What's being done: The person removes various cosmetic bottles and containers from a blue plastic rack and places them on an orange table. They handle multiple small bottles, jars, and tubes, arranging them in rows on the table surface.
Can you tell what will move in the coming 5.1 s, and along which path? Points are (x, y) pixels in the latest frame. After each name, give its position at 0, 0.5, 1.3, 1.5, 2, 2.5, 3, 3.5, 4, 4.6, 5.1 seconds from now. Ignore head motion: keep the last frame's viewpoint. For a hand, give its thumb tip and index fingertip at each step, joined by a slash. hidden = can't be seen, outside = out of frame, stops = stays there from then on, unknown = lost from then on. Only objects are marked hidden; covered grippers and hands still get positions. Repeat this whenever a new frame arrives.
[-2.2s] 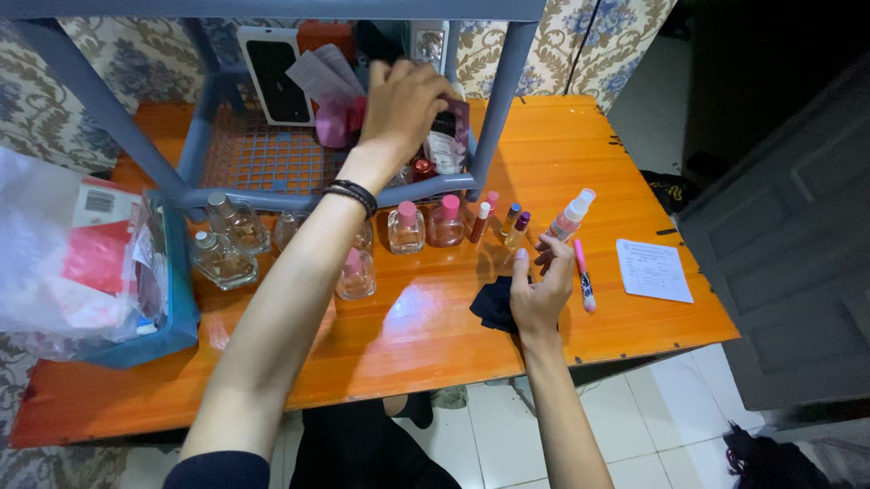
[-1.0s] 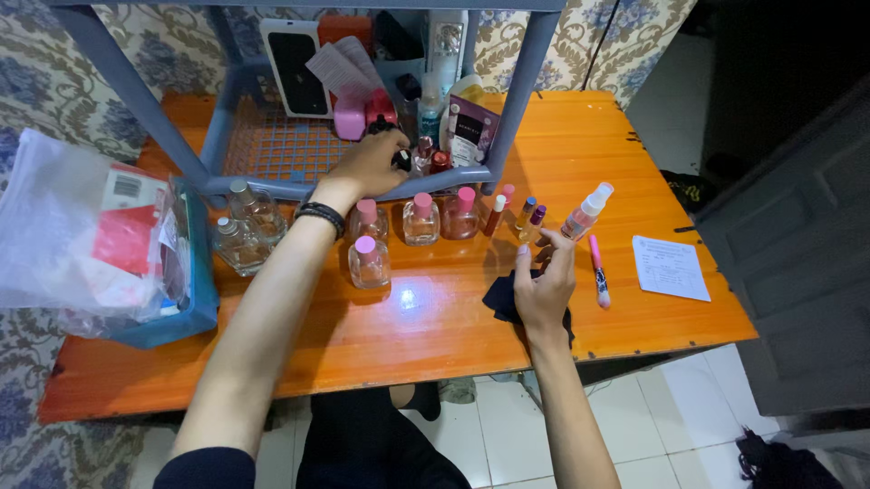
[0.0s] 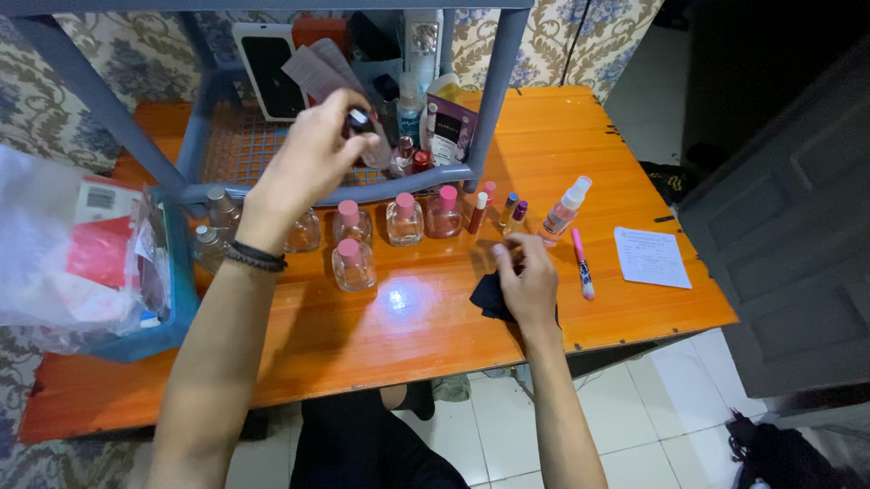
small clear bottle with black cap: (370, 140) (477, 224) (515, 243) (512, 247) (509, 241) (509, 241) (509, 241) (509, 241) (517, 245) (524, 243) (525, 242)
round pale pink perfume bottle: (402, 160) (402, 160) (402, 160) (402, 160) (402, 160) (403, 157) (403, 149) (386, 127) (461, 229) (489, 246) (493, 243)
black cloth: (495, 297) (523, 296) (528, 291) (522, 290) (557, 303) stops
left hand: (377, 138)/(364, 114) (485, 224)/(479, 204) (523, 247)/(515, 215) (507, 243)/(504, 218) (383, 162)/(383, 137) (407, 182)/(406, 146) (408, 171)/(398, 135) (401, 150)/(383, 108) (472, 249)/(459, 208) (500, 261)/(483, 222) (503, 258)/(478, 222)
right hand: (498, 249)/(508, 241) (516, 276)/(522, 272) (534, 271)/(542, 261) (535, 266)/(545, 251) (502, 257)/(508, 245) (499, 260)/(505, 246) (496, 258)/(503, 246) (514, 253)/(535, 239) (504, 257)/(528, 240) (513, 259)/(540, 237) (514, 259)/(547, 230)

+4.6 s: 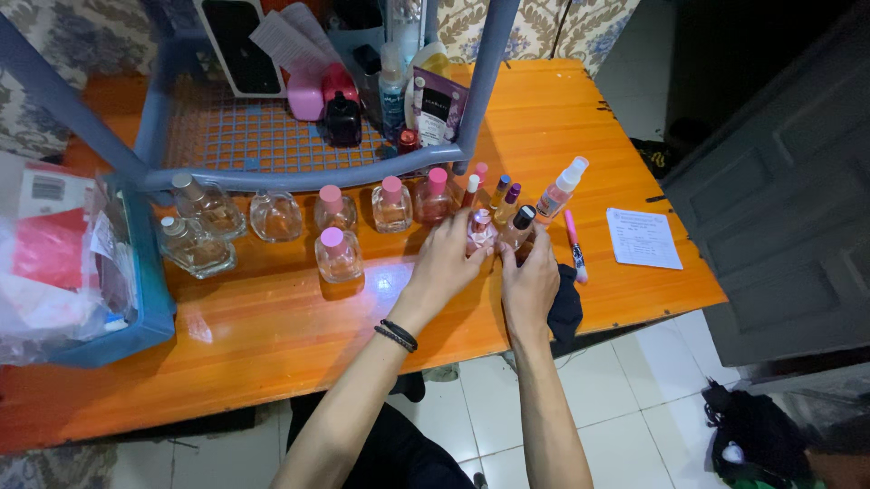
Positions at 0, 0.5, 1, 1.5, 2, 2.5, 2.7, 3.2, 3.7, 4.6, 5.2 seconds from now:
slim shiny red bottle: (408, 140) (408, 140) (408, 140) (408, 135) (409, 131) (367, 124) (381, 143) (489, 253) (502, 254) (516, 257) (522, 260)
black cloth: (564, 306) (564, 306) (564, 306) (564, 306) (564, 306) (564, 306) (564, 306) (564, 306) (537, 289) (541, 285) (563, 302)
left hand: (489, 248)/(471, 207) (492, 245)/(466, 207) (430, 185)/(422, 170) (414, 147)/(414, 129) (412, 138)/(412, 126) (363, 102)/(353, 96) (374, 127)/(365, 118) (495, 267)/(484, 244) (504, 271)/(498, 233) (518, 280)/(504, 251) (386, 210)/(402, 185)
right hand: (503, 246)/(531, 223) (504, 246)/(539, 216) (503, 256)/(518, 234) (496, 254)/(512, 231) (496, 252)/(512, 230) (514, 245)/(536, 227) (520, 249)/(545, 230) (565, 249)/(575, 240) (542, 274)/(550, 261) (537, 280)/(540, 271) (483, 270)/(501, 253)

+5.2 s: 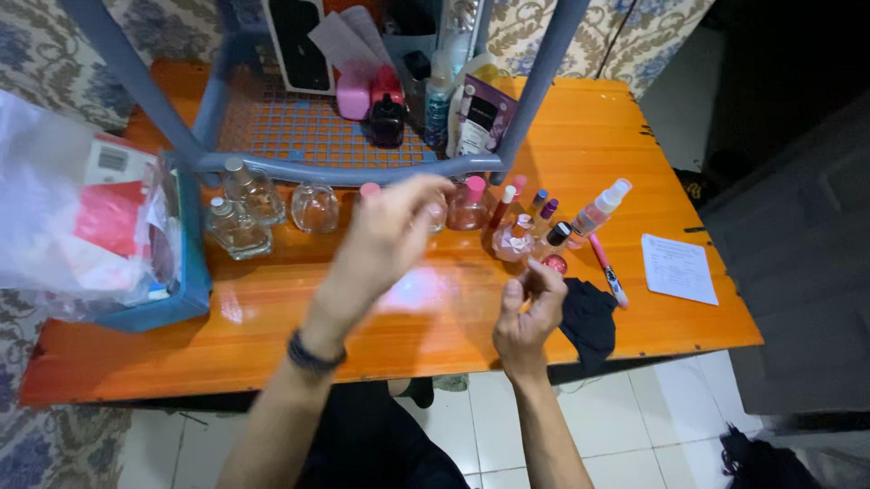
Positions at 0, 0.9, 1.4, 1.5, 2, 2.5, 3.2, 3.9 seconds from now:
black square perfume bottle: (386, 122) (395, 116) (393, 127) (392, 130) (396, 116) (438, 234) (482, 278) (488, 276)
left hand: (426, 210)/(444, 187) (400, 143)/(385, 100) (400, 153)/(382, 113) (400, 153)/(384, 114) (418, 143)/(388, 87) (453, 262)/(423, 200) (493, 305)/(479, 250) (478, 306)/(475, 242)
right hand: (513, 279)/(533, 263) (496, 269)/(508, 254) (497, 265)/(507, 249) (497, 265)/(506, 248) (493, 268)/(501, 251) (484, 279)/(504, 253) (550, 300)/(565, 287) (523, 294)/(538, 281)

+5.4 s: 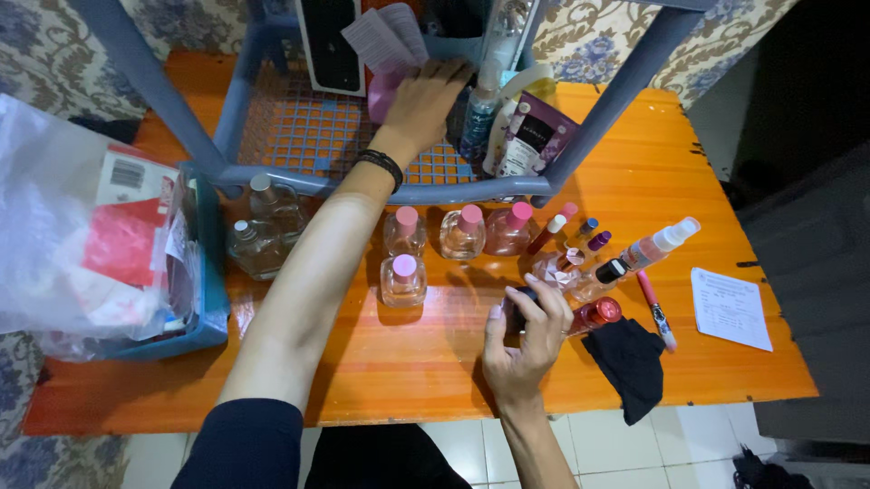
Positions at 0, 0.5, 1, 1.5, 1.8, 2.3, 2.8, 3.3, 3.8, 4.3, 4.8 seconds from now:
blue-green spray bottle: (480, 114) (480, 114) (472, 114) (434, 154) (483, 246) (757, 308) (670, 272) stops
left hand: (444, 108)/(469, 66) (456, 112)/(478, 61) (480, 91)/(465, 74) (438, 149)/(425, 96) (470, 271)/(464, 195) (455, 305)/(452, 255) (476, 308)/(476, 262) (472, 279)/(472, 238) (437, 151)/(440, 107) (445, 98)/(469, 65) (449, 86)/(469, 66)
right hand: (499, 308)/(511, 291) (498, 310)/(510, 294) (502, 311)/(515, 299) (462, 237)/(522, 164) (451, 285)/(489, 229) (708, 304)/(768, 290) (641, 277)/(681, 259) (655, 287)/(732, 271) (574, 234)/(614, 217) (565, 263)/(601, 259) (577, 270)/(614, 266)

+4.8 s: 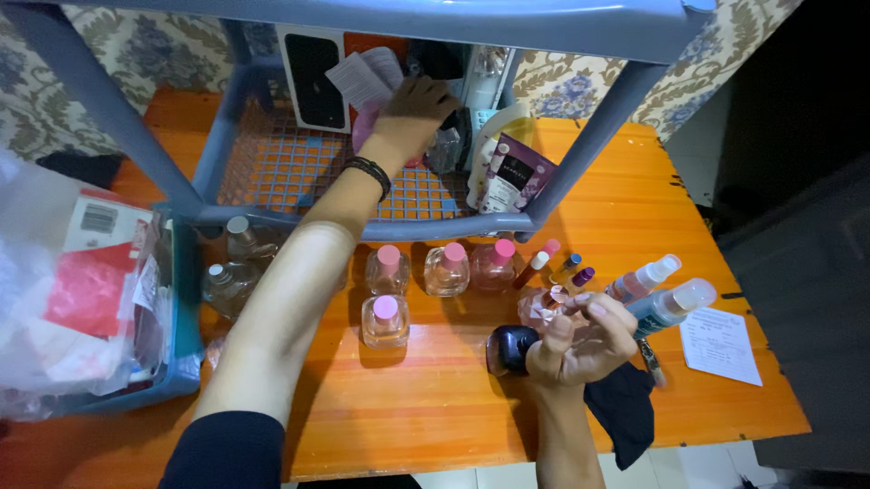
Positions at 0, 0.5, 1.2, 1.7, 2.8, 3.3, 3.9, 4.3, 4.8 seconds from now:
square glass perfume bottle with black cap: (444, 145) (446, 151) (441, 170) (434, 202) (594, 428) (799, 389) (702, 327) (698, 326) (715, 328)
left hand: (436, 121)/(455, 103) (440, 134)/(460, 122) (425, 159)/(444, 151) (408, 209)/(429, 167) (508, 354)/(531, 292) (513, 376)/(518, 358) (521, 381)/(519, 368) (520, 379)/(518, 365) (518, 387)/(515, 372)
right hand: (562, 316)/(598, 312) (553, 315)/(589, 309) (548, 314)/(581, 307) (544, 305)/(577, 291) (581, 437)/(583, 373) (763, 389)/(809, 375) (669, 324)/(706, 325) (665, 324)/(701, 324) (683, 323)/(723, 329)

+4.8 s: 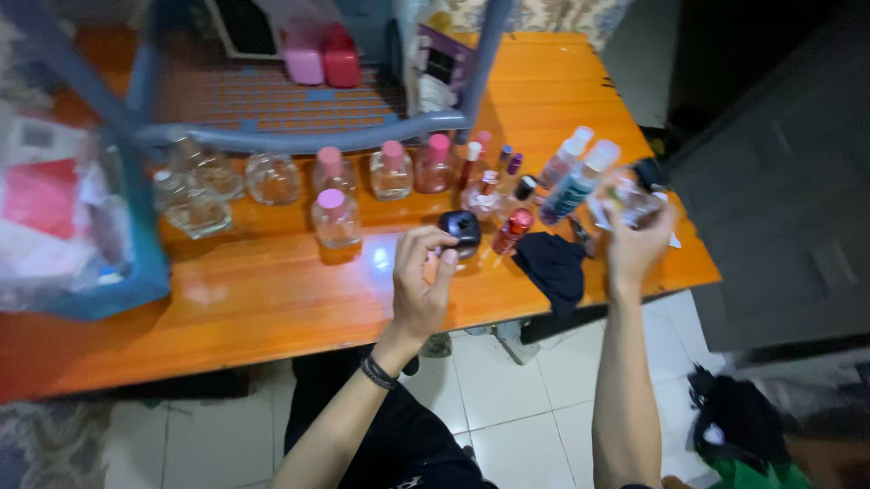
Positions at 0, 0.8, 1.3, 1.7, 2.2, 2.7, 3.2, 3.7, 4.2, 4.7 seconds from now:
square glass perfume bottle with black cap: (631, 198) (210, 249) (187, 251) (190, 250) (182, 247) stops
left hand: (454, 252)/(452, 242) (184, 318)/(178, 308) (186, 319)/(181, 306) (188, 318)/(185, 303) (192, 316)/(188, 302) (243, 202)/(239, 193) (268, 199)/(264, 183) (280, 207)/(280, 187) stops
right hand: (607, 201)/(639, 201) (215, 278)/(210, 234) (193, 275)/(183, 233) (194, 275)/(185, 235) (220, 277)/(221, 219) (341, 112)/(345, 75) (350, 83)/(342, 52) (350, 95)/(348, 46) (347, 107)/(346, 53) (350, 94)/(344, 49)

